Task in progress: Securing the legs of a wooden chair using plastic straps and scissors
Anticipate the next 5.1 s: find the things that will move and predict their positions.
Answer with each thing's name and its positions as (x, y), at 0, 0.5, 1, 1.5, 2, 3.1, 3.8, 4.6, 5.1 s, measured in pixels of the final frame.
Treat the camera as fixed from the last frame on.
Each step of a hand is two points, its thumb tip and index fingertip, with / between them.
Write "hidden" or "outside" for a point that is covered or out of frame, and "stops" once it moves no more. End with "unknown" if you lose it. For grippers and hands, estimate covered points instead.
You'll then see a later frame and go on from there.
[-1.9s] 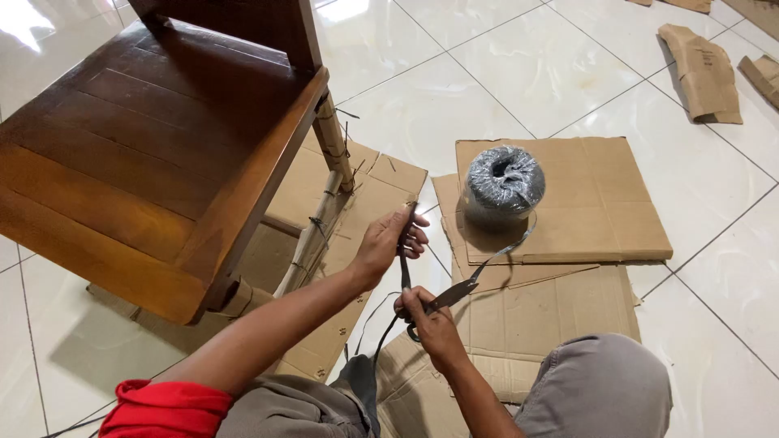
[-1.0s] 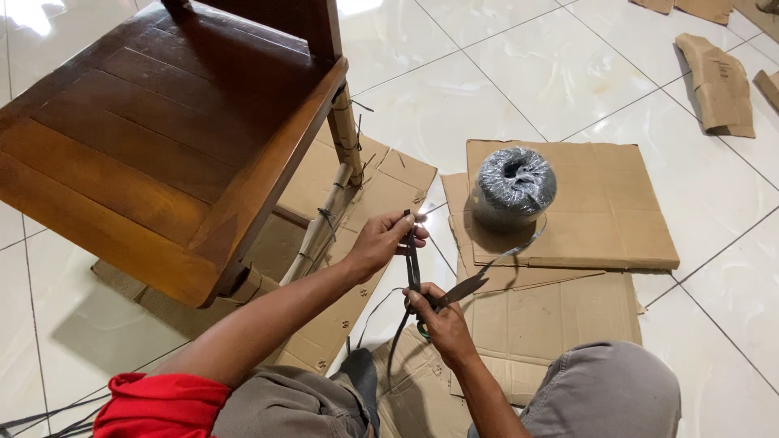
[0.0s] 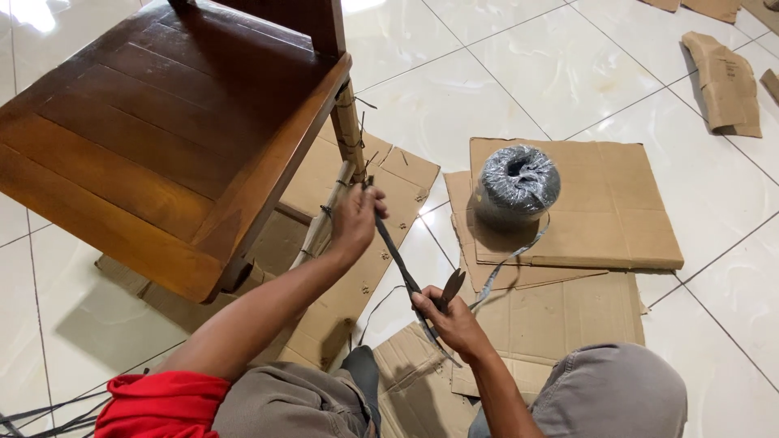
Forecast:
scissors with dark handles: (443, 302) (460, 295) (503, 233) (492, 232) (517, 234) (468, 260) (467, 249) (467, 250) (453, 301)
cut piece of dark plastic strap: (404, 270) (406, 264) (456, 244) (438, 244) (383, 282) (381, 280) (385, 282) (386, 282) (359, 300)
cut piece of dark plastic strap: hidden hidden hidden hidden hidden (387, 302) (384, 305) (384, 304) (355, 311)
left hand: (372, 189)/(382, 198) (353, 191)/(363, 196) (389, 215)/(377, 177) (448, 245)/(448, 248) (415, 224)/(419, 231) (405, 205)/(413, 216) (433, 227)/(438, 235) (432, 225)/(439, 232) (426, 248)/(425, 260)
right hand: (416, 295)/(415, 313) (433, 301)/(429, 292) (471, 253)/(472, 253) (466, 221)/(460, 234) (494, 216)/(482, 242) (465, 283)/(455, 262) (461, 268)/(448, 252) (458, 273)/(456, 256) (453, 313)/(462, 306)

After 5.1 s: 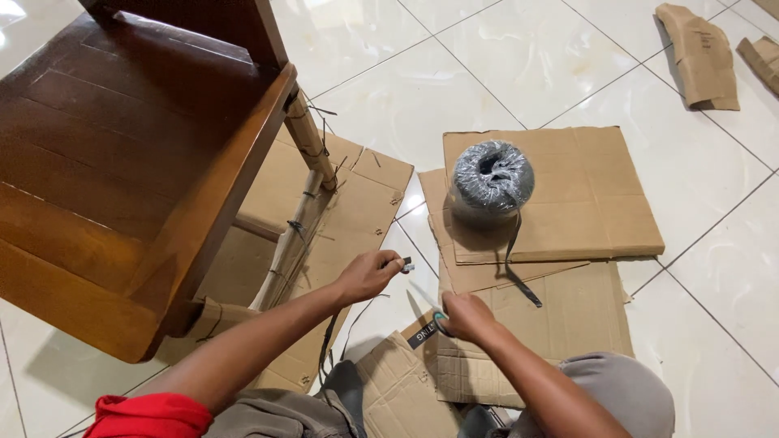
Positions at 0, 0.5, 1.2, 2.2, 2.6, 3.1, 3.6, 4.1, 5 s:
roll of grey plastic strap: (491, 184) (491, 184) (491, 184) (491, 184) (489, 176) (488, 174) (550, 170) (569, 175) (561, 197)
cut piece of dark plastic strap: (332, 322) (351, 320) (408, 310) (422, 287) (432, 285) (445, 267) (447, 262) (433, 266) (369, 308)
cut piece of dark plastic strap: (329, 335) (356, 325) (404, 318) (429, 297) (434, 292) (446, 280) (447, 276) (435, 286) (400, 305)
left hand: (400, 263)/(401, 274) (407, 267)/(414, 270) (436, 275)/(439, 283) (439, 261)/(441, 261) (449, 260)/(450, 261) (456, 244)/(456, 247) (455, 245)/(453, 247) (441, 238)/(434, 240) (377, 277)/(373, 273)
right hand: (439, 322)/(448, 314) (445, 333)/(447, 330) (436, 326)/(437, 322) (469, 242)/(468, 234) (496, 227)/(493, 188) (483, 219)/(491, 195) (526, 206)/(549, 187) (536, 196)/(553, 187) (388, 257)/(395, 257)

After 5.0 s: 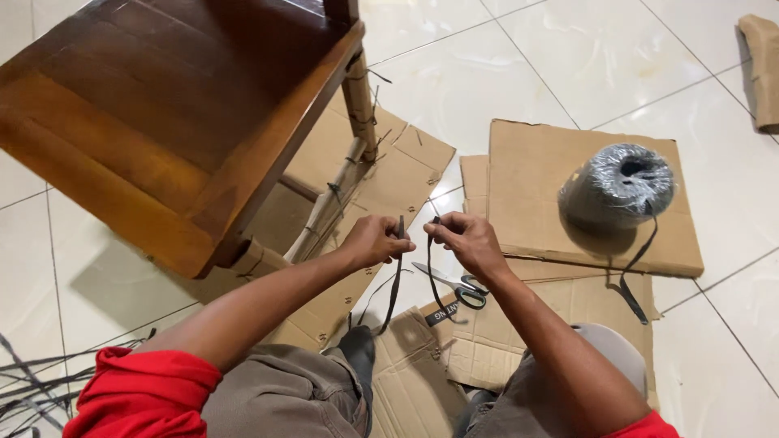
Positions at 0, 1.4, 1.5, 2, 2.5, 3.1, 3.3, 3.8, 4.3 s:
cut piece of dark plastic strap: (397, 277) (428, 252) (428, 252) (428, 252) (427, 251) (430, 237) (441, 220) (434, 247) (439, 248)
cut piece of dark plastic strap: (431, 277) (442, 317) stops
left hand: (409, 248)/(404, 245) (432, 239)/(430, 232) (432, 240)/(430, 232) (435, 241)/(431, 233) (435, 241)/(433, 233) (433, 231)/(433, 220) (437, 226)/(438, 221) (434, 219)/(432, 218) (431, 224)/(427, 211)
right hand: (425, 229)/(430, 231) (436, 221)/(435, 213) (436, 221)/(435, 214) (439, 220)/(436, 215) (446, 215)/(439, 213) (442, 225)/(441, 219) (441, 224)/(443, 219) (438, 228)/(439, 225) (443, 222)/(446, 214)

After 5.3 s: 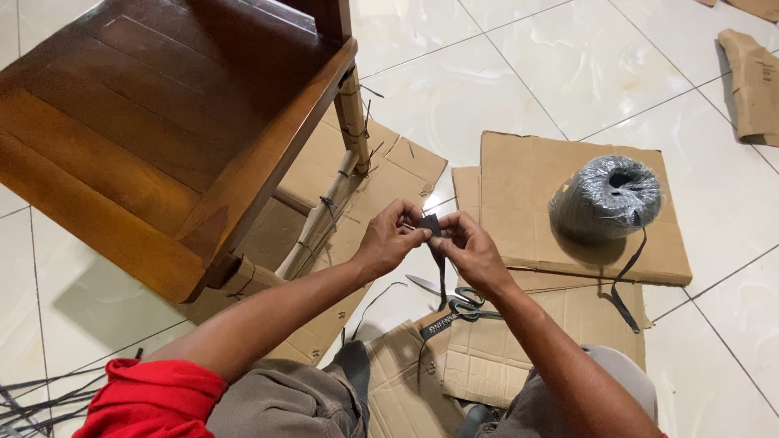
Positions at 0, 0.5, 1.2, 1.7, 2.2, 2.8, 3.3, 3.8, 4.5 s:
cut piece of dark plastic strap: (439, 258) (455, 272) (481, 277) (481, 276) (483, 273) (468, 227) (474, 261) (462, 243) (454, 248)
left hand: (425, 235)/(418, 220) (435, 237)/(440, 230) (457, 232)/(460, 230) (459, 220)/(456, 227) (469, 229)/(464, 231) (466, 223)/(461, 229) (463, 223)/(458, 227) (450, 221)/(448, 227) (453, 219)/(447, 221)
right hand: (426, 242)/(434, 229) (435, 252)/(444, 243) (461, 243)/(470, 243) (464, 234)/(463, 243) (475, 230)/(468, 244) (463, 243)/(473, 238) (466, 231)/(467, 235) (466, 225)/(459, 233) (453, 232)/(455, 226)

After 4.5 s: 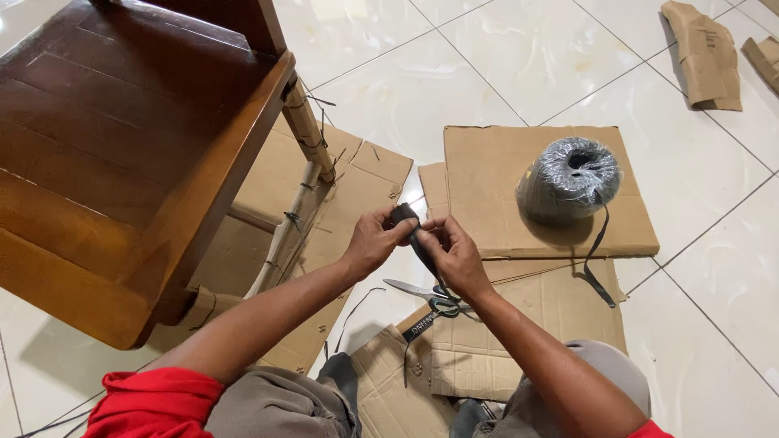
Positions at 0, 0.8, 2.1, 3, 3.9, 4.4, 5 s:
cut piece of dark plastic strap: (422, 251) (427, 256) (423, 245) (418, 236) (422, 229) (422, 222) (423, 216)
left hand: (419, 221)/(414, 224) (421, 229)/(415, 218) (422, 241)/(417, 225) (415, 235)/(409, 213) (412, 249)/(410, 237) (413, 241)/(412, 234) (415, 234)/(414, 226)
right hand: (419, 235)/(422, 228) (423, 231)/(425, 225) (435, 224)/(432, 229) (424, 232)/(422, 237) stops

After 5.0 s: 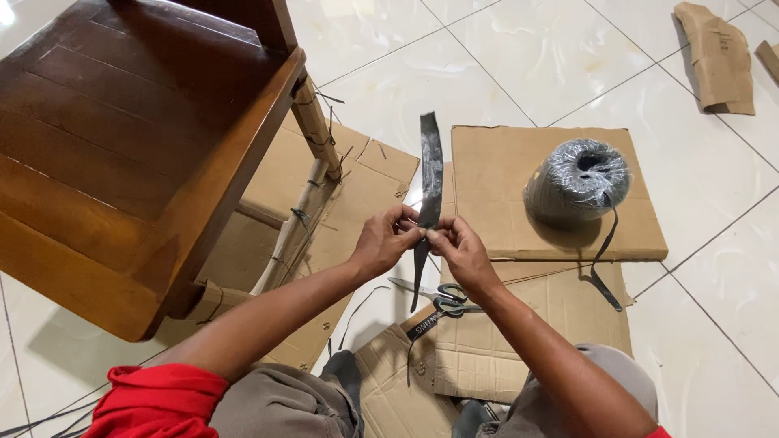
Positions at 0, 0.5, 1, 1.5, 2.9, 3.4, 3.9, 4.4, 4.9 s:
cut piece of dark plastic strap: (430, 213) (427, 207) (414, 215) (414, 216) (428, 235) (430, 238) (426, 224) (423, 219) (418, 215)
left hand: (421, 231)/(420, 223) (420, 227)/(419, 218) (429, 231)/(422, 232) (426, 222)/(426, 228) (427, 251)/(424, 235) (423, 252)/(419, 237) (432, 246)/(426, 235) (423, 240)/(417, 240) (421, 241)/(417, 243)
right hand: (429, 231)/(430, 225) (430, 227)/(429, 231) (422, 240)/(428, 233) (423, 240)/(425, 243) (430, 233)/(436, 232) (425, 238)/(434, 238) (426, 237)/(431, 238) (428, 240)/(426, 238) (437, 237)/(433, 234)

